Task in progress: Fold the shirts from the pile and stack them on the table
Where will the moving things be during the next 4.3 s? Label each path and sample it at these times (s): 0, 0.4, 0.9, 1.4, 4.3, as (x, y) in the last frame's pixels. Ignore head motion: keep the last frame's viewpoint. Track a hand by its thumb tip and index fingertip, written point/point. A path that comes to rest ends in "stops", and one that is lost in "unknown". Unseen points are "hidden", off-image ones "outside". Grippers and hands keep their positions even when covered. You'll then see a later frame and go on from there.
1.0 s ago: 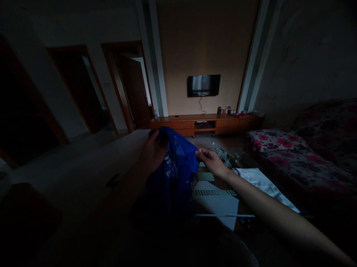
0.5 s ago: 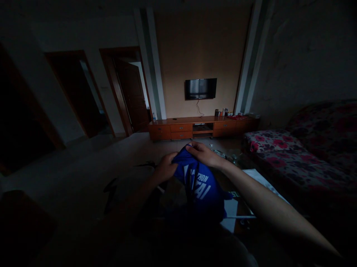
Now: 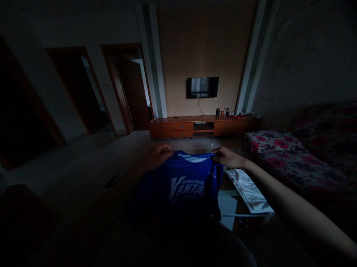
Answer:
blue Yantai Marathon T-shirt: (181, 197) (185, 198) (184, 193) (186, 199) (196, 187)
left hand: (173, 152)/(171, 156) (166, 152)/(161, 157) (158, 143)/(156, 152) (154, 158)/(154, 157) unknown
right hand: (212, 161)/(213, 163) (215, 152)/(218, 157) (217, 148)/(222, 154) (222, 167)/(224, 163) (209, 152)/(213, 148)

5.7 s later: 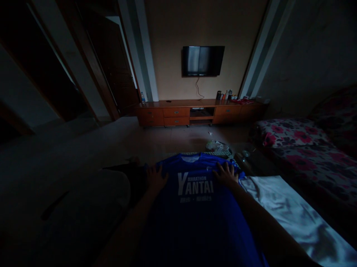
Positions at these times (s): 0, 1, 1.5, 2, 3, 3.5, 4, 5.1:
blue Yantai Marathon T-shirt: (198, 215) (198, 215) (198, 215) (196, 213) (202, 217) (203, 219) (203, 221) (200, 218)
right hand: (214, 170)/(219, 162) (250, 173)/(256, 175) (254, 176)/(258, 179) (254, 177)/(258, 179) (253, 177)/(256, 179) (237, 171)/(244, 172) (238, 165)/(237, 167) (212, 181)/(211, 171)

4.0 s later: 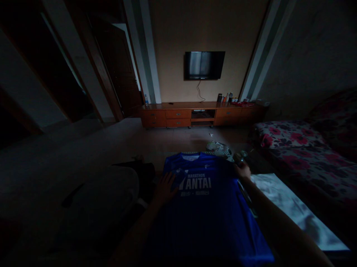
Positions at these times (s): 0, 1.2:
left hand: (177, 188)/(176, 175) (176, 178)/(175, 172)
right hand: (234, 163)/(234, 165) (211, 177)/(210, 169)

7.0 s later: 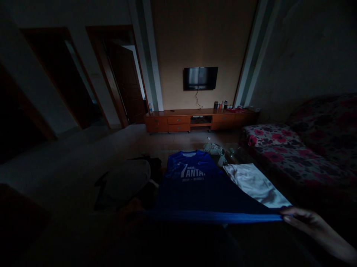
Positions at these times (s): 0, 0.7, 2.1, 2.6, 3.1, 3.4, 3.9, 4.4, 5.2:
blue Yantai Marathon T-shirt: (198, 191) (195, 184) (194, 184) (196, 184) (196, 187) (195, 180) (196, 187) stops
right hand: (284, 216)/(280, 216) (225, 162)/(226, 166) (218, 190)/(217, 179) (207, 157)/(207, 153) (208, 155)/(207, 153) (215, 157)/(214, 156) (221, 188)/(216, 185) (214, 187)/(214, 188) (203, 182)/(205, 170)

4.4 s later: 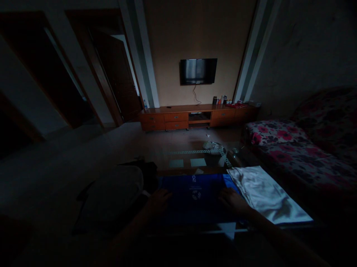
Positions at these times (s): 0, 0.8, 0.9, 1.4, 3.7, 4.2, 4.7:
blue Yantai Marathon T-shirt: (197, 199) (197, 199) (197, 198) (197, 198) (186, 202) (178, 201) (177, 201)
left hand: (166, 201)/(174, 193) (182, 200)/(178, 178) (183, 200)/(180, 178) (186, 192)/(182, 176) (174, 196)/(176, 197) (168, 191)/(169, 190) (158, 200)/(158, 194)
right hand: (220, 198)/(220, 200) (205, 191)/(207, 176) (203, 192)/(206, 176) (203, 187)/(206, 174) (202, 184)/(203, 177) (167, 209)/(173, 199) (191, 196)/(195, 192)

